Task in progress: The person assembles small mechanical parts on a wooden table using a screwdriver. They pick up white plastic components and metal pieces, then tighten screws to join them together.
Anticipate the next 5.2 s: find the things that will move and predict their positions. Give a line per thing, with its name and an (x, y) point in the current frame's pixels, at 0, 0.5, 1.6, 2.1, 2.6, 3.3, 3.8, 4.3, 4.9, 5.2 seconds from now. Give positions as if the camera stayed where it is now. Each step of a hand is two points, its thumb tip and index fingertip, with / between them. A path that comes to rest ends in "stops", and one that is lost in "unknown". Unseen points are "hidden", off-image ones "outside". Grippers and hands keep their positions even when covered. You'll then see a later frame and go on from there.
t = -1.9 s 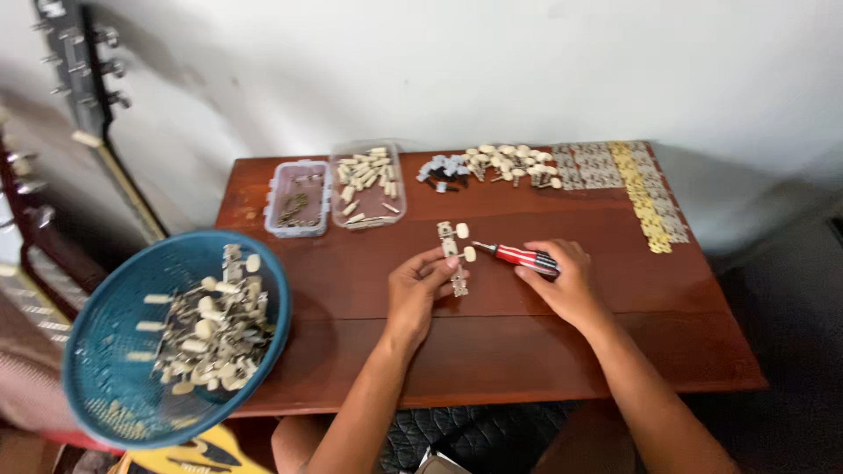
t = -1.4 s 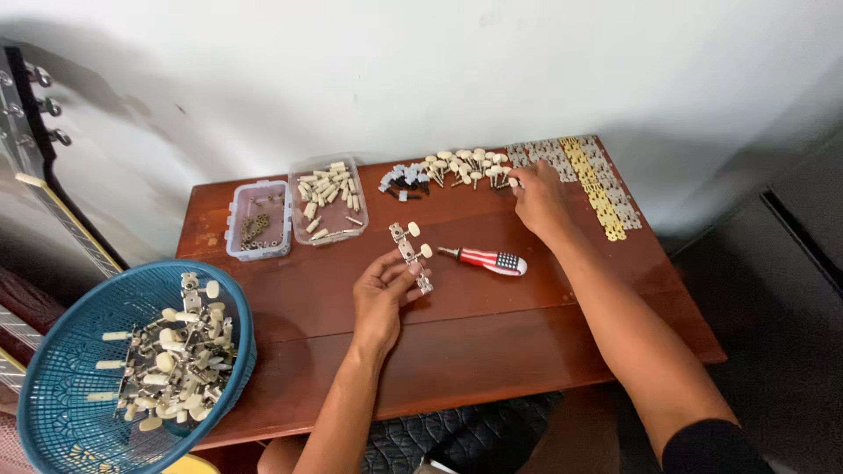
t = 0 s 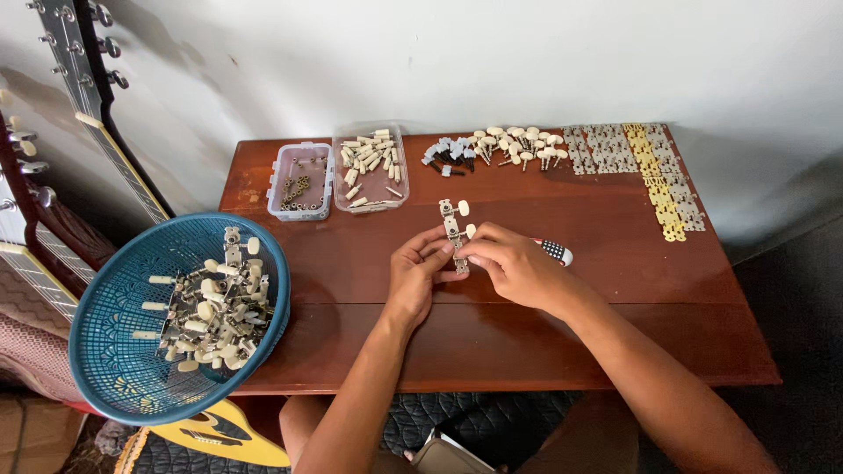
metal guitar tuner plate assembly: (454, 236) (460, 239) (462, 241) (468, 248) (473, 251) (469, 238) (463, 238) (465, 258) (458, 249) (457, 247)
left hand: (450, 246)/(448, 227) (459, 254)/(455, 235) (461, 256)/(455, 235) (466, 262)/(462, 241) (469, 265)/(468, 244) (467, 252)/(461, 233) (463, 252)/(457, 235) (465, 248)/(459, 231) (463, 241)/(458, 234) (462, 239)/(457, 232)
right hand: (470, 256)/(463, 260) (460, 273)/(466, 268) (466, 277)/(462, 265) (477, 275)/(487, 284) (480, 277)/(484, 296) (469, 273)/(468, 264) (462, 265)/(468, 264) (433, 232)/(435, 228) (397, 173)/(394, 170) (395, 182)/(386, 175)

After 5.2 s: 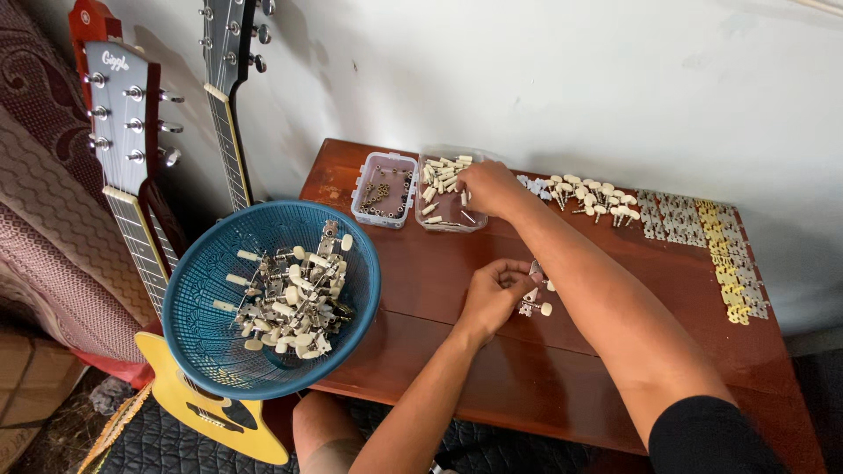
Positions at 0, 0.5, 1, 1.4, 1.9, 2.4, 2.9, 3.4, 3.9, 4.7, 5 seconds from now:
metal guitar tuner plate assembly: (533, 284) (524, 262) (528, 263) (529, 272) (522, 271) (541, 273) (543, 283) (537, 267) (534, 268) (537, 276) (535, 282)
tuning key with cream oval knob: (543, 308) (539, 288) (549, 289) (534, 302) (517, 301) (557, 298) (559, 300) (559, 288) (556, 295) (558, 300) (554, 305)
cream roller post with metal tip: hidden (551, 221) (550, 275) (549, 286) (550, 289) (505, 195) hidden hidden hidden hidden hidden
left hand: (543, 277)/(534, 269) (524, 270)/(517, 255) (528, 275)/(520, 257) (529, 282)/(527, 261) (525, 282)/(529, 261) (540, 281)/(535, 266) (540, 284)/(537, 267) (534, 278)/(527, 259) (536, 279)/(527, 262) (539, 288)/(531, 270) (535, 297)/(529, 278)
right hand: (468, 207)/(461, 199) (552, 228)/(547, 212) (558, 271)/(551, 264) (552, 286)/(550, 277) (552, 300)/(558, 284) (508, 197)/(507, 186) (466, 191)/(462, 192) (514, 169)/(509, 152) (557, 285)/(553, 274) (554, 307)/(539, 294) (592, 239)/(588, 226)

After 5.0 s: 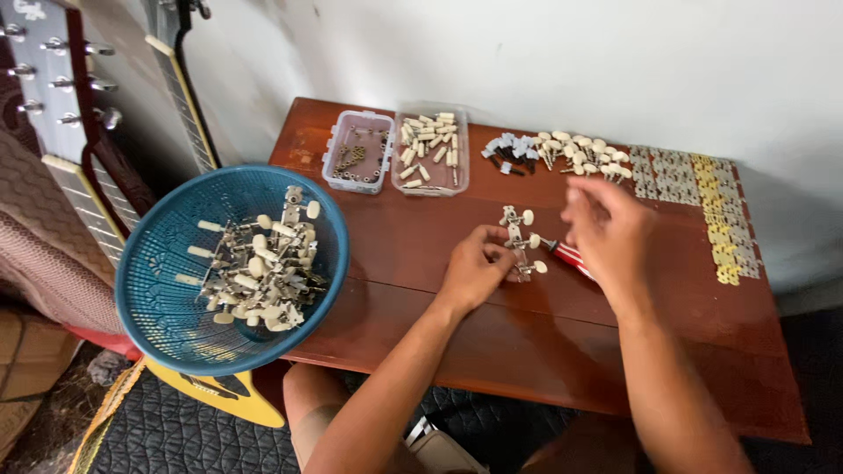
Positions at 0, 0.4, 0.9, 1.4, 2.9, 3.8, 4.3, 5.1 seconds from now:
small brass gear: hidden hidden hidden (449, 186) (526, 254) hidden hidden hidden
right hand: (575, 196)/(572, 182) (385, 165)/(387, 161) (358, 169)/(365, 166) (448, 190)/(452, 189) (536, 257)/(531, 254) (433, 164)/(435, 154) (380, 164)/(382, 154) (511, 216)/(517, 213)

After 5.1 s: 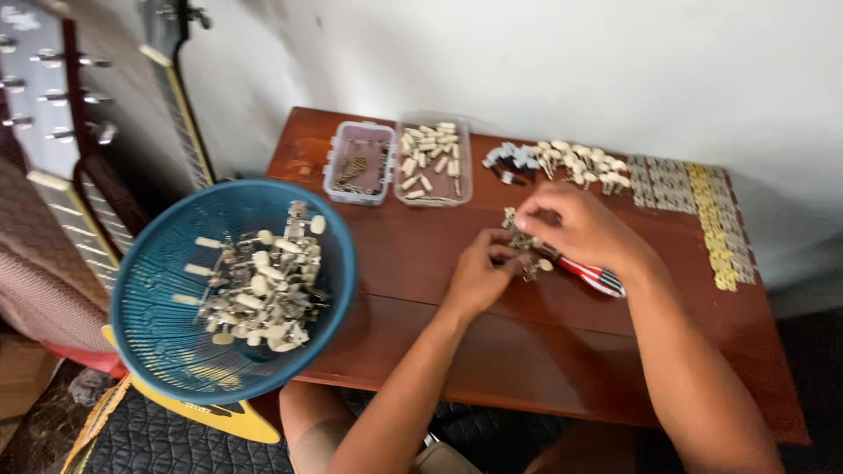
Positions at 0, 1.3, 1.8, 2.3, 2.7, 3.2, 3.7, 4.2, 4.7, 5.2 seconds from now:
stars-and-stripes screwdriver: (586, 273) hidden hidden (595, 268) (626, 264) (614, 269) (617, 264) (580, 249) stops
tiny metal screw: (518, 221) (530, 259) (528, 260) hidden hidden hidden hidden hidden hidden hidden
right hand: (517, 226)/(522, 222) (536, 262)/(543, 261) (536, 262)/(540, 263) (587, 285)/(594, 260) (622, 272)/(635, 251) (605, 278)/(616, 261) (596, 266)/(599, 247) (565, 253)/(563, 242) (559, 253)/(565, 236) (564, 259)/(561, 243)

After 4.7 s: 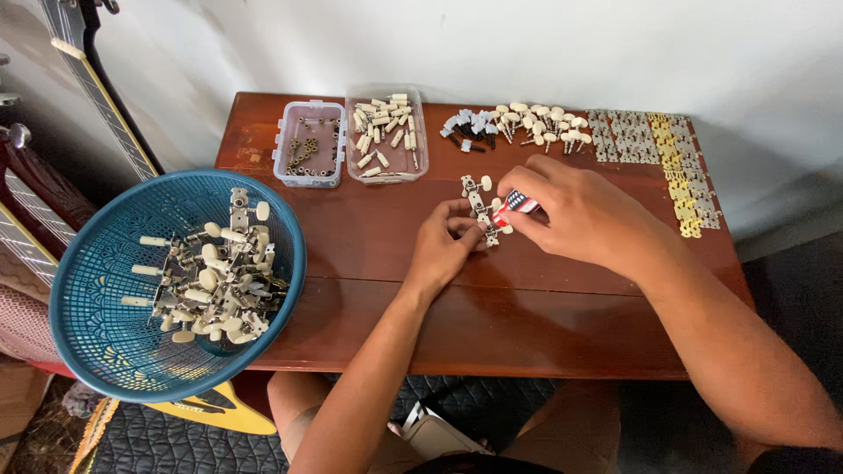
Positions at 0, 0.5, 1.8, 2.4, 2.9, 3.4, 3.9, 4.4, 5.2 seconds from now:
right hand: (506, 216)/(511, 197) (512, 221)/(508, 204) (504, 219)/(508, 185) (504, 226)/(488, 211) (487, 207)/(507, 183) (509, 211)/(503, 208) (502, 223)/(491, 205) (508, 214)/(507, 196) (523, 216)/(518, 208)

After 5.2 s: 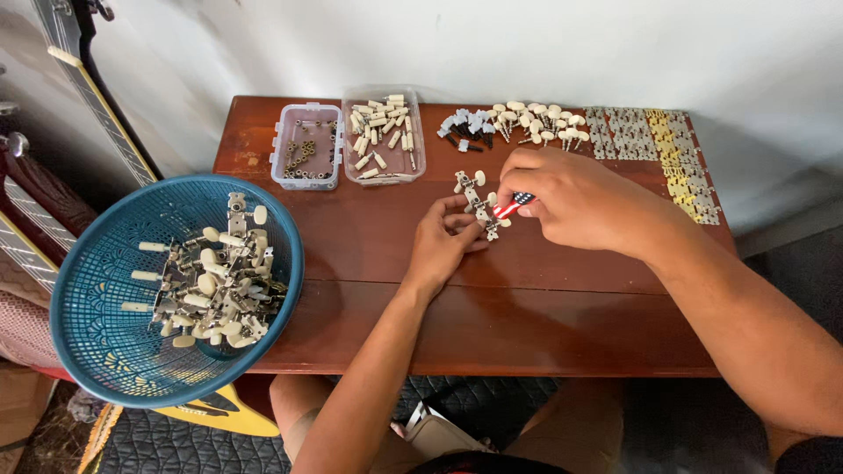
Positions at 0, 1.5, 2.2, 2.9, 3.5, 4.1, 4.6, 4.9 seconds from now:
stars-and-stripes screwdriver: (511, 204) (515, 186) (509, 182) (514, 187) (520, 187) (576, 190) (570, 225) (574, 221)
right hand: (520, 216)/(515, 208) (502, 181)/(513, 176) (498, 186)/(510, 172) (518, 193)/(511, 190) (533, 192)/(508, 186) (576, 209)/(578, 180) (568, 242)/(575, 218) (515, 257)/(521, 253)

